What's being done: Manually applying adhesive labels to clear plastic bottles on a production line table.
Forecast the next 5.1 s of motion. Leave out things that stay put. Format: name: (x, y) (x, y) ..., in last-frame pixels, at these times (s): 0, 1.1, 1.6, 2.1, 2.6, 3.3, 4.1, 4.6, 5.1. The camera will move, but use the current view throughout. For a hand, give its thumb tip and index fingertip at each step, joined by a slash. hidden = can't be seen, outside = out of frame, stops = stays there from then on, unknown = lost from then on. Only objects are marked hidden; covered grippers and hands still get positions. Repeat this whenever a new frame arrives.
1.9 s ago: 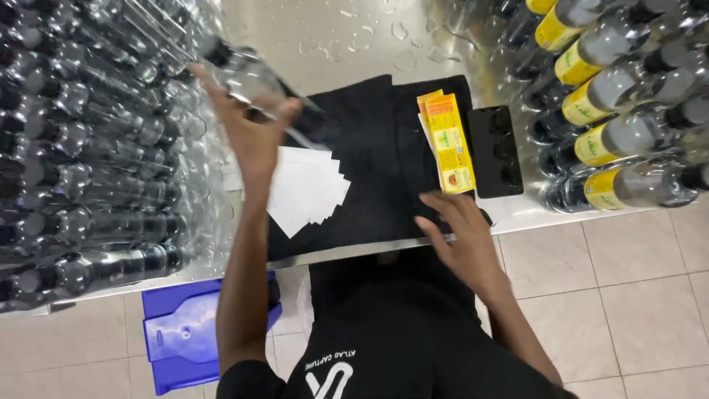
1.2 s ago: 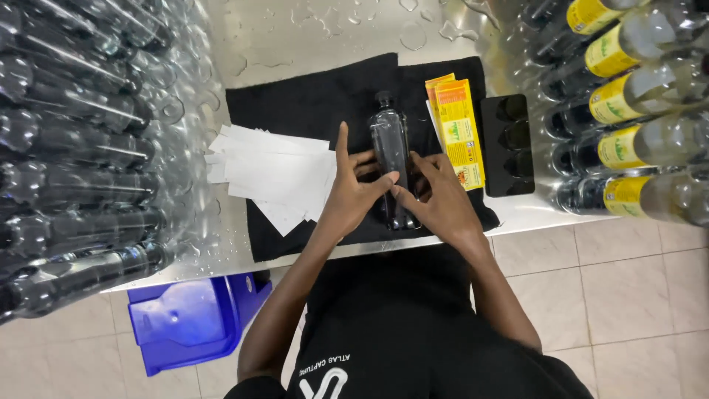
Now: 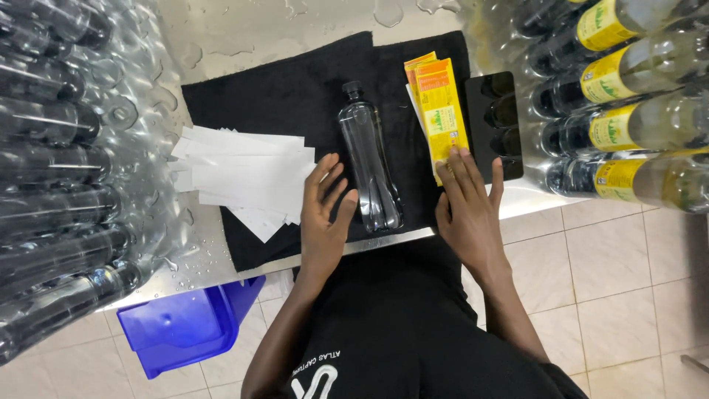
yellow adhesive label: (442, 116) (435, 197) (413, 202) (399, 224) (407, 271) (411, 275) (424, 204) (387, 198) (372, 189)
white backing paper strip: hidden (434, 213) (409, 213) (349, 206) (385, 381) (405, 324) (266, 198) (245, 186) hidden
left hand: (356, 193)/(330, 155) (393, 210)/(394, 186) (407, 220)/(399, 209) (305, 208)/(289, 191) (378, 337)/(355, 311) (409, 346)/(415, 309) (205, 184)/(225, 164) (324, 214)/(364, 193) (337, 204)/(341, 192)
right hand: (444, 195)/(437, 165) (409, 219)/(428, 198) (413, 221)/(416, 201) (419, 267)/(422, 254) (410, 329)/(410, 313) (420, 309)/(412, 294) (492, 257)/(493, 246) (419, 271)/(403, 275) (458, 192)/(450, 161)

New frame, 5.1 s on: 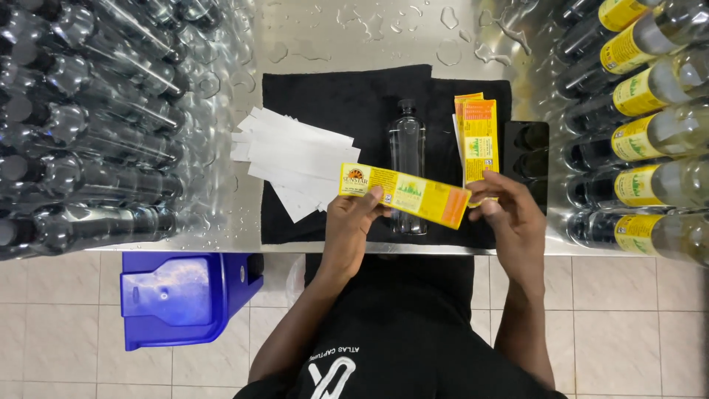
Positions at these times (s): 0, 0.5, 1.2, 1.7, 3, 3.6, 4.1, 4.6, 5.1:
clear plastic bottle with black cap: (408, 164) (408, 164) (408, 164) (408, 164) (408, 164) (408, 164) (407, 164) (438, 166) (474, 158)
yellow adhesive label: (404, 195) (414, 184) (414, 162) (415, 159) (415, 158) (417, 159) (414, 158) (432, 179) (468, 183)
left hand: (378, 189)/(381, 184) (389, 182)/(388, 178) (387, 156)/(382, 145) (390, 157)/(384, 147) (389, 156)/(386, 149) (391, 156)/(386, 148) (392, 155)/(378, 136) (418, 178)/(404, 145) (431, 213)/(426, 185)
right hand: (488, 201)/(485, 175) (438, 180)/(439, 190) (437, 156)/(443, 160) (436, 151)/(439, 160) (436, 150)/(439, 160) (435, 153)/(437, 161) (424, 158)/(438, 154) (410, 229)/(415, 188) (432, 208)/(456, 185)

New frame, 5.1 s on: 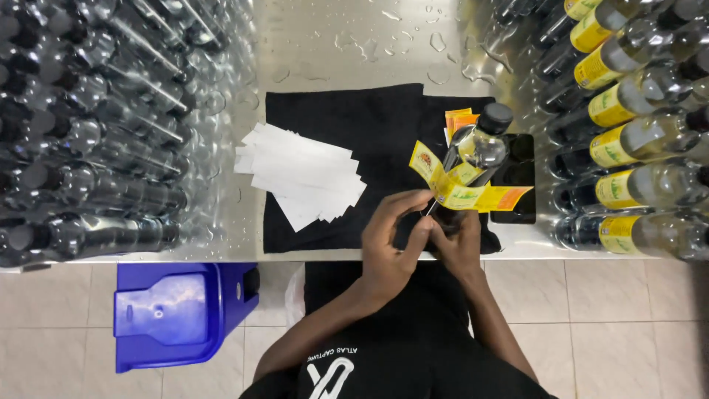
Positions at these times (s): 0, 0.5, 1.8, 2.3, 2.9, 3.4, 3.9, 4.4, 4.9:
clear plastic bottle with black cap: (468, 172) (416, 205) (405, 206) (407, 204) (415, 201) (409, 198) (418, 197) (424, 200) (427, 196)
yellow adhesive label: (463, 195) (432, 215) (423, 204) (415, 212) (424, 213) (422, 212) (425, 208) (438, 213) (436, 204)
left hand: (431, 219)/(425, 193) (378, 209)/(395, 172) (420, 221)/(393, 166) (435, 227)/(407, 177) (436, 218)/(411, 175) (424, 210)/(375, 150) (450, 227)/(406, 170) (441, 201)/(376, 137) (460, 209)/(402, 152)
right hand: (430, 219)/(452, 197) (408, 228)/(443, 197) (427, 249)/(395, 236) (405, 258)/(416, 226) (408, 253)/(436, 214) (406, 250)/(439, 214) (413, 246)/(446, 214) (412, 246)/(448, 218) (417, 241)/(455, 217)

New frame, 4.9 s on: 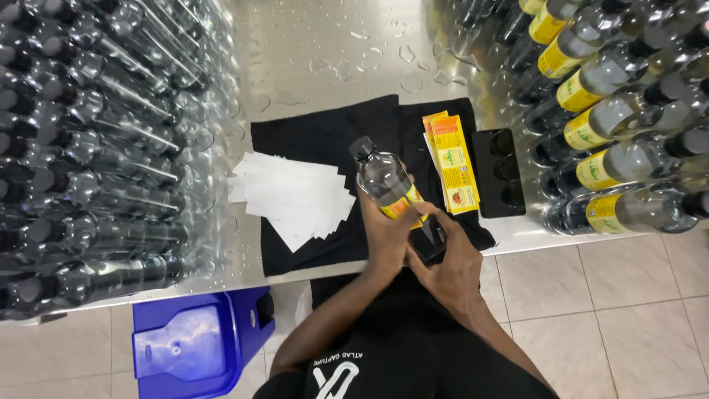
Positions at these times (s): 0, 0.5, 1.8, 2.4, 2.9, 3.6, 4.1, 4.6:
clear plastic bottle with black cap: (399, 199) (401, 197) (507, 12) (495, 6) hidden hidden hidden hidden
yellow adhesive label: (404, 206) (407, 204) (502, 21) (494, 9) hidden hidden hidden hidden
black cloth: (368, 181) (368, 181) (368, 181) (368, 181) (375, 182) (333, 185) (332, 197) (332, 197)
pile of white backing papers: (292, 196) (292, 196) (292, 196) (292, 196) (295, 193) (251, 198) (256, 208) (256, 208)
stack of yellow labels: (451, 162) (451, 162) (451, 162) (451, 162) (445, 150) (410, 149) (416, 172) (416, 172)
left hand: (438, 207)/(378, 161) (450, 216)/(396, 173) (306, 223)/(284, 196) (276, 246)/(257, 241) (262, 250)/(261, 250) (212, 259)/(208, 258) (296, 291)/(284, 290) (317, 298)/(320, 291)
right hand: (407, 244)/(439, 216) (410, 240)/(441, 216) (477, 37)/(505, 30) (312, 128)/(312, 118) (262, 118)/(265, 118) (207, 118)/(211, 116) (419, 172)/(438, 146) (469, 190)/(513, 161)

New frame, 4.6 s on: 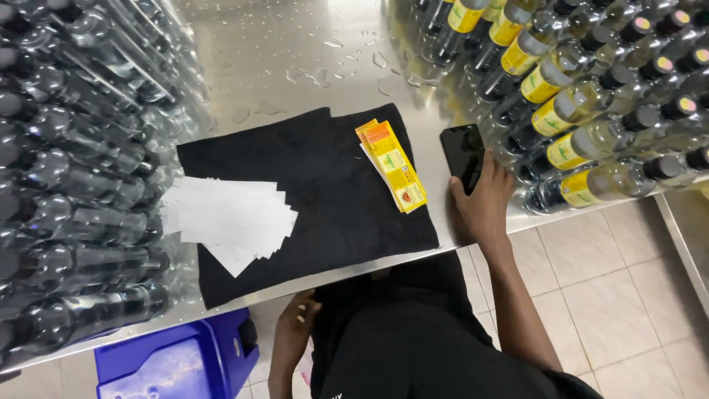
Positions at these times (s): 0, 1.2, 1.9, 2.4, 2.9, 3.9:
black smartphone: (466, 162) (443, 184) stops

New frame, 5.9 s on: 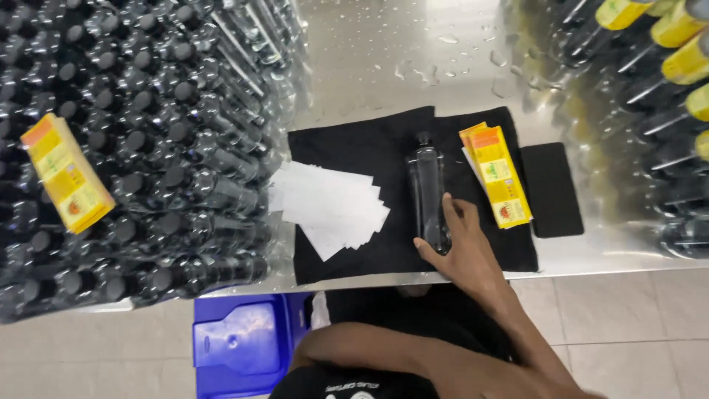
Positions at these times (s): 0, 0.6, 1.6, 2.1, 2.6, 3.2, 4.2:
yellow adhesive label: (500, 177) (498, 173) (482, 241) (475, 243) (469, 252) (449, 239) (452, 250)
right hand: (417, 245)/(446, 196) (487, 221)/(483, 192) (541, 244)/(542, 226) (458, 256)/(468, 239) (458, 253)/(461, 238) (491, 255)/(496, 262) (467, 271)/(466, 267)

